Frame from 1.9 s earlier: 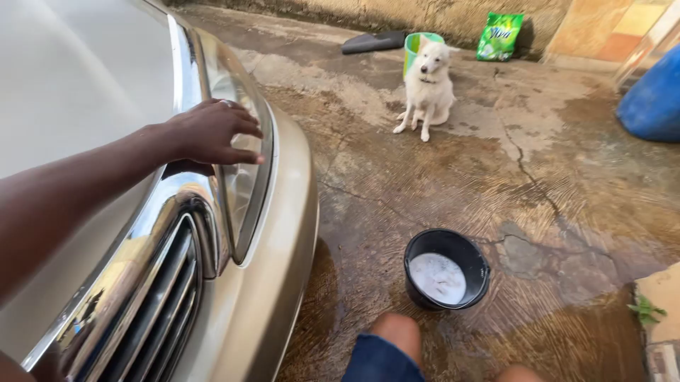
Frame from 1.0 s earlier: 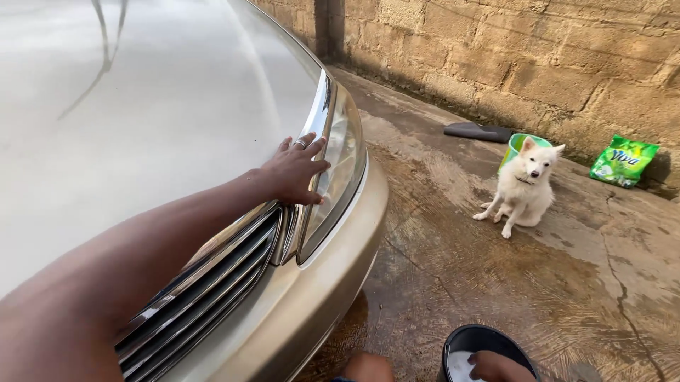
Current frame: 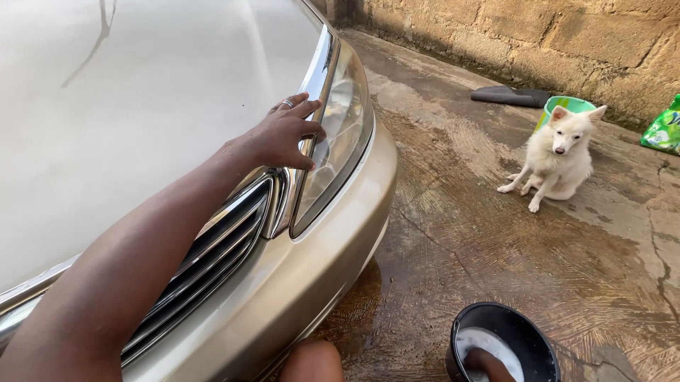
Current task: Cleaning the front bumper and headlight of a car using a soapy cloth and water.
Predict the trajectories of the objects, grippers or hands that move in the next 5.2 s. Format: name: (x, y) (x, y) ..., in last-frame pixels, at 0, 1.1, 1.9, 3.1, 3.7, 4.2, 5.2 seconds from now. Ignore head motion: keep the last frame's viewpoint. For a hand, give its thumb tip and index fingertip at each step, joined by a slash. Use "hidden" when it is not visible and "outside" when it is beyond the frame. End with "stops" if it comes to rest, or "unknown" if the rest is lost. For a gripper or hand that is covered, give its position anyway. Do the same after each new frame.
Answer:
white soapy cloth: hidden (485, 337) (479, 356) hidden (513, 340) (461, 255) (350, 134)
left hand: (310, 169)/(322, 139) (318, 176)/(329, 144) (317, 180)/(329, 148) (322, 177)/(334, 147) (322, 177)/(334, 150) (326, 175)/(336, 154) (318, 150)/(339, 111)
right hand: outside/(465, 374) (488, 326)/(500, 312) (485, 338)/(474, 335) (471, 341)/(464, 341) (540, 324)/(505, 315) (499, 257)/(466, 224) (329, 144)/(346, 124)

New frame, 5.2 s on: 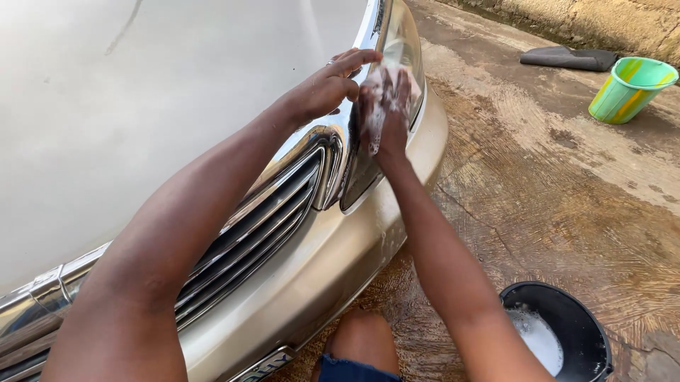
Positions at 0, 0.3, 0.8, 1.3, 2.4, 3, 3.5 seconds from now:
white soapy cloth: (389, 83) (393, 47) (391, 51) (411, 1) (396, 4) (419, 87) (363, 145)
left hand: (353, 98)/(381, 53) (356, 77)/(346, 13) (360, 87)/(357, 19) (367, 94)/(367, 25) (360, 107)/(364, 53) (350, 115)/(357, 56) (354, 111)/(356, 62)
right hand: (364, 93)/(385, 71) (373, 54)/(380, 40) (365, 62)/(381, 38) outside/(410, 10) outside (416, 85)/(419, 100) (342, 171)/(370, 130)

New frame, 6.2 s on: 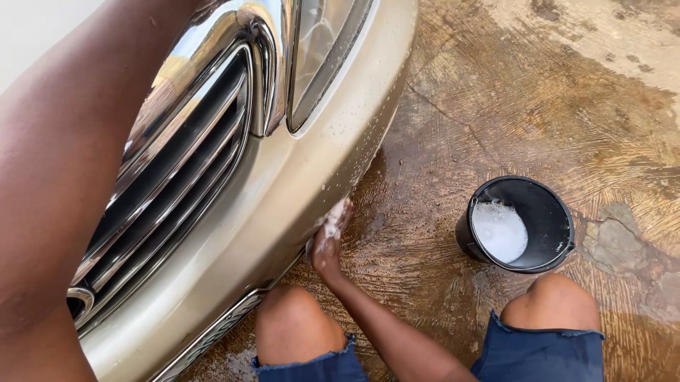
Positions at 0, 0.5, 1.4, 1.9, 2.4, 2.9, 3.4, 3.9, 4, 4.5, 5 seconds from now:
white soapy cloth: (336, 215) (369, 173) (390, 161) (391, 159) (374, 177) (374, 173) (396, 118) (400, 109) (397, 129) (394, 145) (399, 14)
right hand: (328, 225)/(340, 207) (361, 194)/(360, 186) (402, 153)/(399, 146) (387, 165)/(403, 143) (369, 183)/(385, 161) (371, 181)/(383, 160) (391, 123)/(402, 110) (402, 120)/(399, 104) (400, 144)/(396, 126) (396, 151)/(396, 136) (410, 14)/(393, 12)

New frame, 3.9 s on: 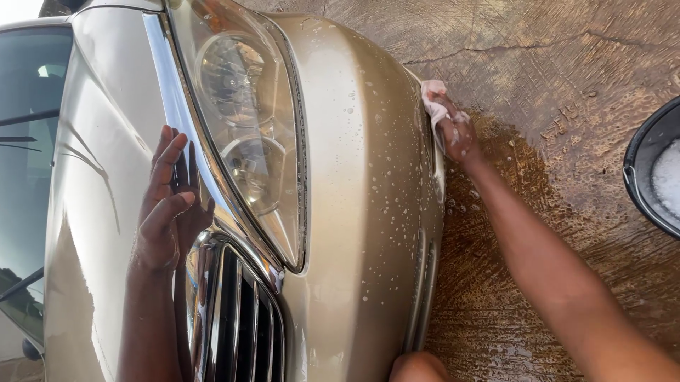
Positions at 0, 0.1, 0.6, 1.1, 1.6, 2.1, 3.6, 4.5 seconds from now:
white soapy cloth: (433, 102) (440, 127) (443, 150) (369, 24) (341, 87) (391, 221) (418, 296) (420, 232)
left hand: (185, 203)/(184, 134) (183, 203)/(183, 135) (185, 198)/(186, 131) (191, 203)/(181, 132) (182, 199)/(175, 132) (185, 187)/(187, 128) (171, 206)/(166, 143) (168, 203)/(163, 136)
right hand: (441, 113)/(431, 97) (452, 141)/(438, 123) (446, 156)/(442, 136) (376, 18)/(365, 26) (332, 130)/(316, 101) (377, 256)/(374, 221) (420, 243)/(427, 216) (414, 255)/(419, 223)

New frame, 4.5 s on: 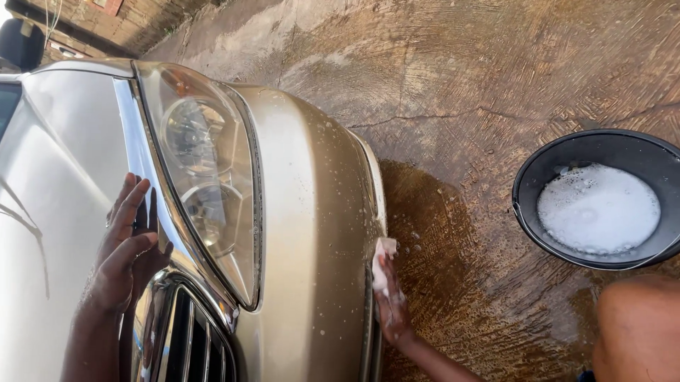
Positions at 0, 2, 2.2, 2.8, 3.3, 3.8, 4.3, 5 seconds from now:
white soapy cloth: (382, 263) (294, 356) outside (272, 256) (197, 166) (145, 187) (168, 98) (151, 53)
left hand: (149, 240)/(147, 182) (172, 213)/(183, 207) (183, 222)/(182, 189) (175, 233)/(164, 183) (144, 224)/(145, 177) (123, 220)/(126, 171) (174, 224)/(161, 177) (188, 193)/(189, 154)
right hand: (380, 285)/(381, 255) outside/(279, 360) outside (262, 275)/(262, 261) (181, 182)/(169, 158) (155, 224)/(129, 188) (160, 125)/(157, 97) (148, 83)/(146, 55)

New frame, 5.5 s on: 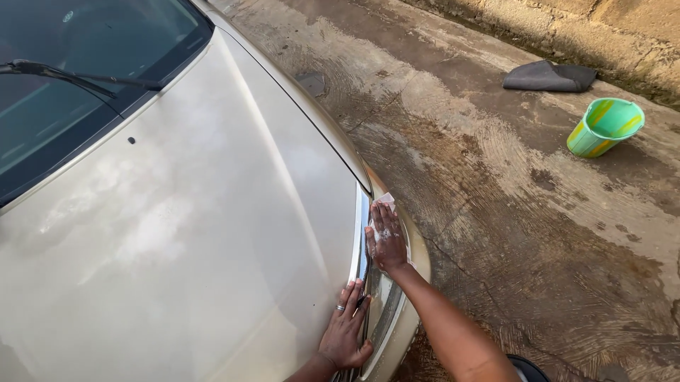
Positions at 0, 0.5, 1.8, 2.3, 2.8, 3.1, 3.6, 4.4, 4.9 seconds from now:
white soapy cloth: (384, 208) (384, 200) (420, 261) (406, 260) (393, 259) (388, 258) (398, 251) (449, 260) (500, 256)
right hand: (368, 227)/(374, 203) (371, 190)/(376, 174) (425, 223)/(427, 228) unknown

